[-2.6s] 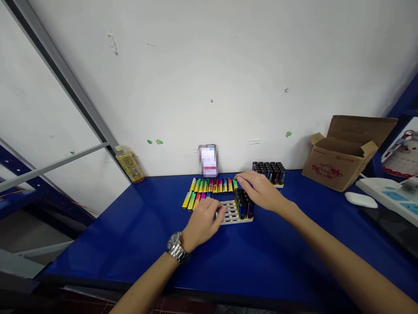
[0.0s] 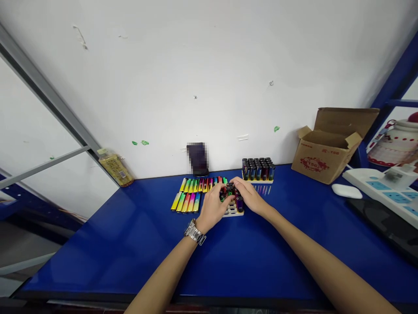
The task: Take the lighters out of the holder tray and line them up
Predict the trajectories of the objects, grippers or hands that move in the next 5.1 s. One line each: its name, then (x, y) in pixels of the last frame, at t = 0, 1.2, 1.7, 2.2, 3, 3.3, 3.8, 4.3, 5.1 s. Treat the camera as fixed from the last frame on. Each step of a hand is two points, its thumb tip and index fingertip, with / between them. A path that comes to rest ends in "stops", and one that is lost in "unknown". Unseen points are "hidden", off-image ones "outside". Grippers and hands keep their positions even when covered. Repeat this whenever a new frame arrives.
white perforated holder tray: (229, 209) (223, 208) (223, 208) (242, 205) (250, 198) stops
bunch of rainbow lighters: (225, 194) (208, 214) (207, 219) (212, 211) (211, 205) (212, 204) (212, 207) (209, 207) (207, 208)
bunch of green and magenta lighters: (239, 202) (239, 202) (239, 202) (263, 196) (265, 190) stops
red and gold lighter: hidden (197, 167) (199, 187) (238, 192) hidden hidden hidden (219, 209) hidden
left hand: (232, 195)/(228, 189) (217, 207)/(212, 205) (216, 213)/(214, 209) (217, 208)/(213, 206) (204, 197)/(203, 200) (205, 199)/(204, 202) (210, 197)/(202, 193) (199, 192)/(198, 195) (200, 221)/(206, 206)
right hand: (235, 180)/(230, 187) (192, 154)/(197, 159) (205, 170)/(204, 179) (242, 178)/(241, 186) (212, 203)/(213, 202) (213, 211)/(213, 207) (215, 212)/(214, 208) (216, 213)/(214, 206) (205, 227)/(203, 204)

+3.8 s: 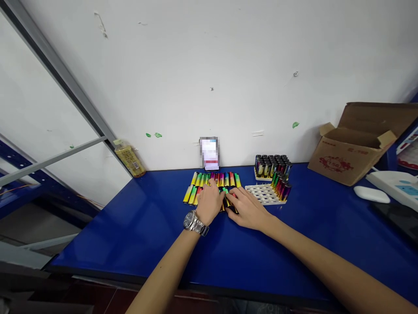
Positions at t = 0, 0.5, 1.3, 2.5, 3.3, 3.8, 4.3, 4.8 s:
bunch of rainbow lighters: (225, 201) (221, 201) (220, 202) (216, 199) (214, 196) (214, 195) (220, 194) (220, 194)
bunch of green and magenta lighters: (281, 188) (281, 188) (281, 188) (281, 188) (281, 188) (281, 188) (281, 183) (310, 184)
red and gold lighter: hidden (231, 204) hidden hidden hidden hidden hidden (238, 194)
left hand: (223, 191)/(214, 187) (212, 186)/(210, 189) (213, 214)/(219, 200) (204, 192)/(202, 180) (212, 202)/(204, 182) (213, 202)/(204, 183) (253, 215)/(252, 199) (282, 222)/(272, 199)
right hand: (228, 207)/(227, 202) (229, 207)/(226, 201) (218, 220)/(215, 198) (209, 209)/(212, 182) (213, 206)/(215, 183) (213, 203)/(215, 182) (280, 188)/(295, 191) (294, 180)/(299, 183)

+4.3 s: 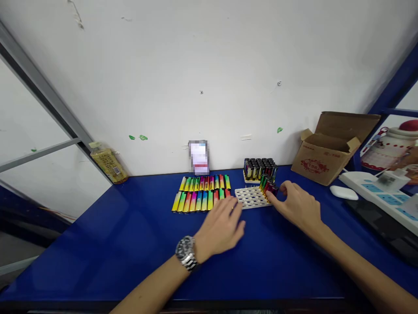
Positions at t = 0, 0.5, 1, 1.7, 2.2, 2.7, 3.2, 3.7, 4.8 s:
white perforated holder tray: (253, 197) (255, 195) (254, 196) (256, 196) (256, 197) (256, 197) (259, 197) (280, 201) (284, 202)
bunch of green and magenta lighters: (268, 186) (295, 186) (293, 183) (288, 182) (288, 174) (269, 183) (273, 179) (249, 183) (251, 186)
left hand: (243, 220)/(243, 203) (271, 225)/(261, 201) (272, 224)/(262, 202) (272, 224)/(263, 202) (273, 226)/(264, 203) (272, 226)/(263, 203) (272, 226)/(265, 204) (307, 249)/(301, 225) (243, 203)/(242, 204)
right hand: (268, 191)/(281, 193) (281, 183)/(285, 186) (279, 179)/(284, 181) (275, 179)/(282, 183) (275, 173)/(277, 177) (259, 183)/(260, 180) (261, 179)/(265, 178) (236, 183)/(245, 181) (243, 186)/(250, 188)

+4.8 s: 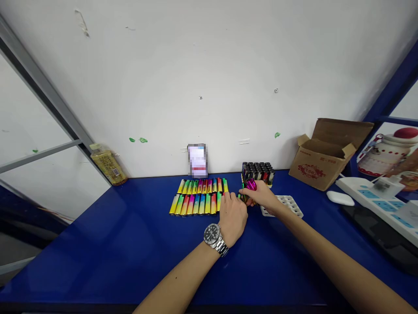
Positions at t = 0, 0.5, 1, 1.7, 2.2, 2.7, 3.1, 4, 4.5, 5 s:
white perforated holder tray: (281, 206) (281, 206) (281, 206) (281, 206) (281, 206) (281, 206) (281, 206) (281, 206) (278, 208) (219, 237)
bunch of green and magenta lighters: (248, 190) (235, 222) (220, 227) (224, 234) (225, 234) (226, 234) (215, 237) (188, 247) (175, 232) (178, 231)
left hand: (240, 208)/(239, 208) (206, 240)/(209, 245) (215, 253)/(207, 226) (215, 256)/(213, 229) (234, 255)/(220, 221) (226, 255)/(223, 223) (223, 255)/(217, 222) (203, 265)/(206, 231) (186, 246)/(190, 218) (189, 246)/(192, 218)
right hand: (240, 191)/(247, 192) (226, 221)/(236, 224) (218, 222)/(222, 216) (228, 218)/(230, 221) (229, 211)/(232, 218) (235, 227)/(232, 221) (225, 236)/(214, 233) (244, 229)/(235, 223) (272, 221)/(270, 207) (216, 251)/(211, 234)

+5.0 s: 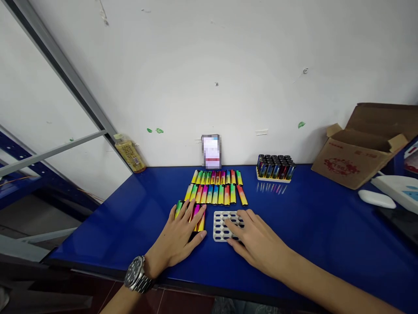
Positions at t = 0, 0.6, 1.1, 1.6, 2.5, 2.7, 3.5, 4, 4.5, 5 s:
white perforated holder tray: (233, 226) (226, 219) (234, 217) stops
red and gold lighter: (242, 195) (242, 195) (248, 192) (255, 177) (258, 183) (259, 183) (244, 194) stops
green and gold lighter: (233, 194) (233, 194) (233, 194) (233, 194) (233, 194) (233, 194) (233, 194) (233, 194) (247, 190) (256, 183)
left hand: (203, 231)/(206, 206) (206, 217)/(201, 191) (212, 220)/(207, 193) (187, 176)/(192, 177) (186, 175)/(192, 181) stops
right hand: (229, 239)/(224, 222) (224, 214)/(225, 204) (251, 196)/(252, 197) (252, 176)/(252, 183) (259, 176)/(260, 189) (258, 176)/(259, 190) (244, 191)/(244, 192) (251, 179)/(240, 188) (249, 193)/(254, 195) (256, 178)/(257, 178)

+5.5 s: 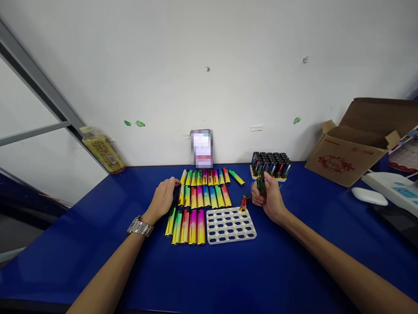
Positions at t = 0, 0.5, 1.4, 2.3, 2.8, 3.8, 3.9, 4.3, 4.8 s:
green and gold lighter: (261, 185) (263, 187) (258, 186) (245, 207) stops
green and gold lighter: (236, 177) (236, 177) (236, 177) (236, 177) (238, 178) (261, 187) stops
right hand: (259, 174)/(259, 192) (261, 177)/(263, 196) (259, 172)/(253, 188) (247, 205)/(252, 214) (246, 185)/(240, 180) (257, 176)/(258, 196) (259, 177)/(262, 199) stops

